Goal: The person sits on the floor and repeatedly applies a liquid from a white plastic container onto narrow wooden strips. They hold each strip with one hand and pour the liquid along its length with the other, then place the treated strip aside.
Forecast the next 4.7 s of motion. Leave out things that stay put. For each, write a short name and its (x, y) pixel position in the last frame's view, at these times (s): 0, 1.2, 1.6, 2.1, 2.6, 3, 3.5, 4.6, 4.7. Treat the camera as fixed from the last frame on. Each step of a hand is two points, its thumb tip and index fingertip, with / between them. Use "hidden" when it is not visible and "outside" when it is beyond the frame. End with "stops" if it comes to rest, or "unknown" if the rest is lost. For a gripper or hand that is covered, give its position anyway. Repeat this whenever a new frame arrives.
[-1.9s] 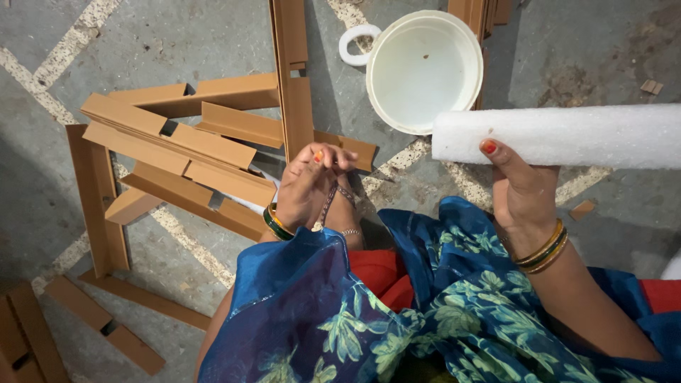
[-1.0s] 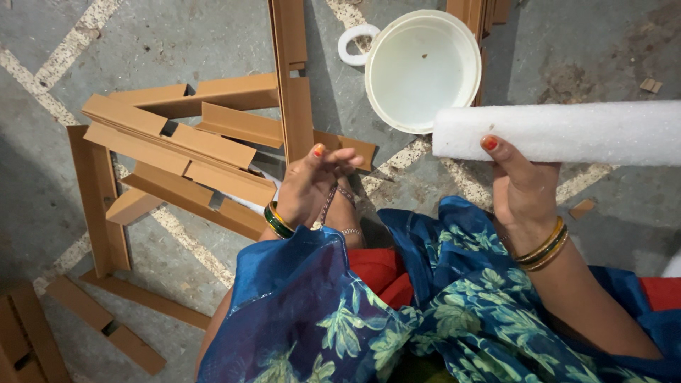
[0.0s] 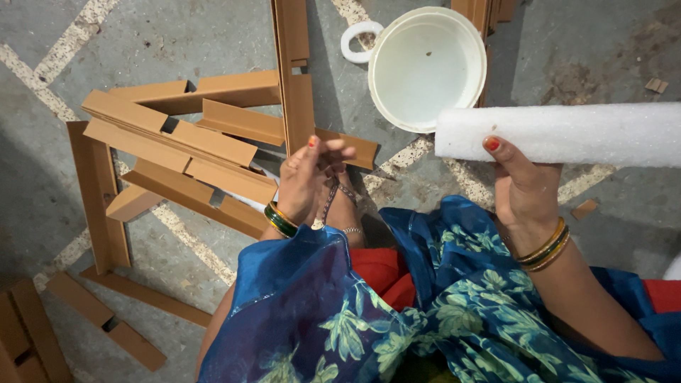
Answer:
long white foam block: (565, 134) (566, 130) (574, 127) (573, 127) (578, 122) (481, 13) outside outside outside
notched brown cardboard angle strip: (294, 68) (294, 68) (294, 68) (290, 66) (256, 68) (201, 75) hidden (374, 225) (367, 221)
left hand: (313, 140)/(339, 141) (260, 97)/(270, 114) (277, 91)/(273, 86) (287, 96)/(267, 85) (258, 102)/(238, 82) (182, 87)/(212, 90) (167, 119)/(217, 118) (328, 208)/(347, 150) (333, 210)/(351, 154)
right hand: (490, 143)/(520, 115) (496, 140)/(526, 111) (500, 136)/(533, 110) (499, 136)/(524, 111) (494, 125)/(511, 105) (410, 69)/(428, 43) (440, 57)/(458, 32) (446, 80)/(458, 47) (436, 86)/(451, 52)

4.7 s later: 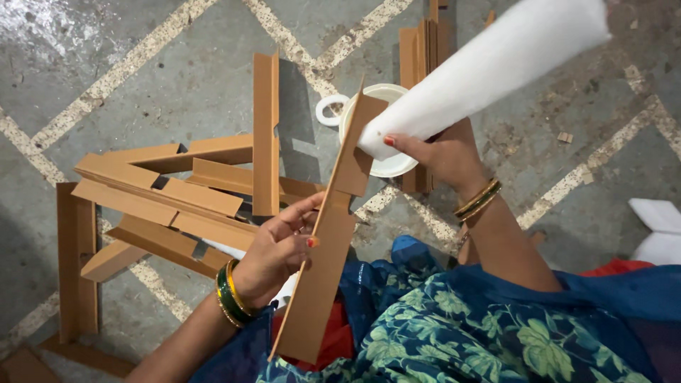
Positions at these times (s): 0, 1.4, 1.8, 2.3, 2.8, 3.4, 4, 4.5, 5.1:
long white foam block: (490, 69) (472, 61) (443, 52) (451, 64) (550, 57) (492, 104) (521, 97) (503, 123) (540, 108)
notched brown cardboard angle strip: (333, 209) (295, 211) (330, 231) (350, 222) (357, 210) (352, 206) (372, 212) (353, 194) (363, 199)
left hand: (314, 241)/(329, 196) (277, 254)/(327, 266) (326, 301)/(343, 238) (366, 293)/(358, 239) (349, 257)/(390, 271) (332, 257)/(393, 273) (334, 290)/(383, 321) (311, 267)/(373, 274) (309, 275)/(359, 270)
right hand: (391, 142)/(400, 119) (420, 102)/(419, 97) (397, 112)/(390, 106) (411, 115)/(401, 110) (463, 84)/(464, 71) (415, 123)/(417, 105) (432, 92)/(438, 82) (405, 128)/(403, 123) (443, 90)/(448, 74)

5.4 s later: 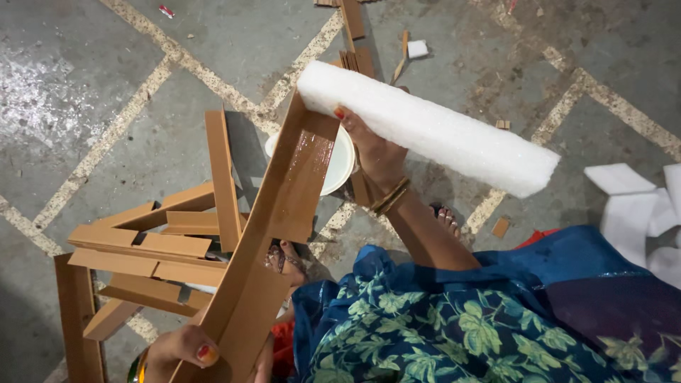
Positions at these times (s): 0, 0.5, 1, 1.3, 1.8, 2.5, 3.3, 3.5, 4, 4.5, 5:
long white foam block: (428, 128) (375, 188) (434, 121) (478, 52) (342, 86) (369, 83) (302, 117) (279, 116) (428, 73) (432, 107) (467, 53)
notched brown cardboard angle strip: (261, 245) (222, 232) (244, 241) (268, 249) (261, 259) (257, 259) (248, 263) (216, 248) (264, 253) (255, 248) (266, 254)
left hand: (185, 321)/(257, 295) (192, 323)/(257, 277) (194, 327)/(251, 265) (229, 330)/(276, 260) (252, 320)/(289, 270) (241, 326)/(287, 271) (242, 303)/(269, 277) (199, 322)/(254, 236) (241, 344)/(285, 251) (238, 317)/(275, 260) (232, 299)/(292, 281)
right hand: (340, 115)/(348, 99) (304, 132)/(324, 107) (333, 113)/(343, 93) (363, 97)/(367, 79) (300, 163)/(301, 153) (317, 147)/(326, 132) (277, 231)/(272, 197) (301, 220)/(297, 197) (346, 133)/(348, 121) (301, 226)/(285, 192) (371, 131)/(381, 97)

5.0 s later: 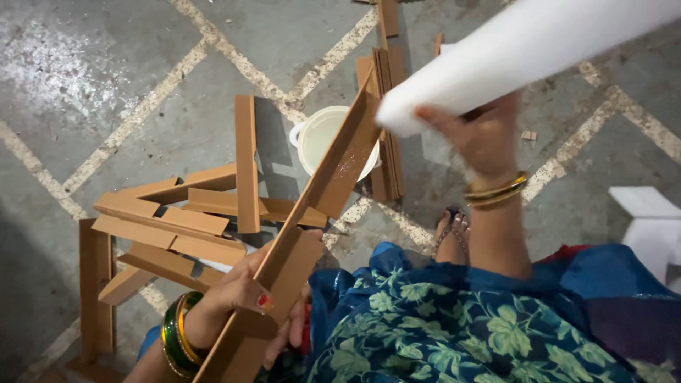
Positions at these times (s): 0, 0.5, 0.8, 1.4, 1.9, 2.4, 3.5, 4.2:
long white foam block: (521, 51) (547, 66) (495, 83) (530, 62) (507, 54) (411, 79) (363, 116) (437, 203)
notched brown cardboard angle strip: (298, 229) (310, 225) (313, 224) (314, 224) (304, 227) (244, 209) (225, 211) (231, 192)
left hand: (265, 264)/(317, 260) (271, 332)/(313, 252) (269, 321)/(312, 251) (267, 311)/(313, 246) (255, 309)/(308, 243) (222, 249)/(273, 256) (215, 298)/(250, 205) (271, 281)/(246, 182)
right hand: (412, 122)/(426, 90) (397, 116)/(411, 90) (410, 102)/(425, 85) (409, 103)/(427, 87) (410, 113)/(433, 83) (366, 128)/(371, 115) (339, 160)/(343, 141) (315, 229)/(319, 185)

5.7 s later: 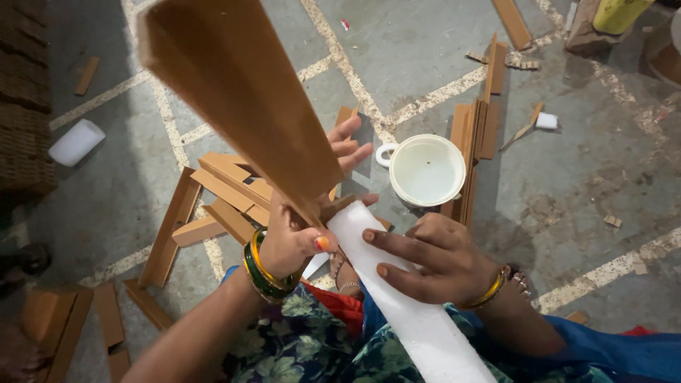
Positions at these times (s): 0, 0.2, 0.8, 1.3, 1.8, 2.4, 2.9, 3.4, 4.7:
long white foam block: (410, 303) (408, 301) (405, 300) (401, 302) (398, 300) (418, 307) (507, 126) (447, 145) (509, 153)
notched brown cardboard angle strip: (266, 133) (249, 139) (265, 141) (266, 143) (252, 143) (200, 133) (254, 162) (269, 183) (341, 237)
left hand: (326, 245)/(347, 146) (332, 234)/(343, 141) (335, 237)/(354, 155) (350, 252)/(361, 165) (348, 230)/(357, 174) (286, 194)/(299, 125) (280, 184)/(264, 124) (321, 208)/(309, 152) (390, 265)/(375, 219)
right hand: (390, 267)/(382, 266) (385, 271)/(385, 266) (383, 275)/(385, 266) (384, 275)/(378, 270) (378, 274)/(374, 267) (379, 256)/(367, 246) (438, 166)/(449, 151) (415, 179)/(436, 163) (399, 222)/(406, 186)

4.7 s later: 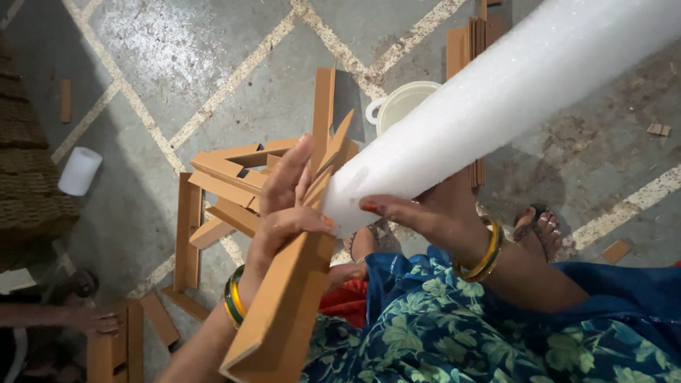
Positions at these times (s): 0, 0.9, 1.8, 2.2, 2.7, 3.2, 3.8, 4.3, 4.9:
long white foam block: (490, 96) (441, 78) (414, 273) (462, 259) (427, 273) (432, 221) (444, 251) (444, 273) (443, 243)
notched brown cardboard angle strip: (298, 255) (306, 245) (267, 257) (265, 259) (239, 251) (187, 221) (199, 218) (213, 226) (203, 219)
left hand: (364, 270)/(331, 226) (362, 284)/(322, 247) (332, 282)/(281, 236) (327, 292)/(277, 240) (313, 287)/(261, 226) (210, 262)/(141, 208) (230, 248)/(177, 194) (291, 247)/(239, 192) (225, 252)/(173, 192)
right hand: (371, 211)/(374, 164) (377, 154)/(381, 125) (365, 244)/(381, 205) (370, 209)/(380, 191) (369, 210)/(374, 200) (388, 168)/(388, 164) (375, 184)/(383, 178) (370, 207)/(382, 194) (375, 192)/(379, 179)

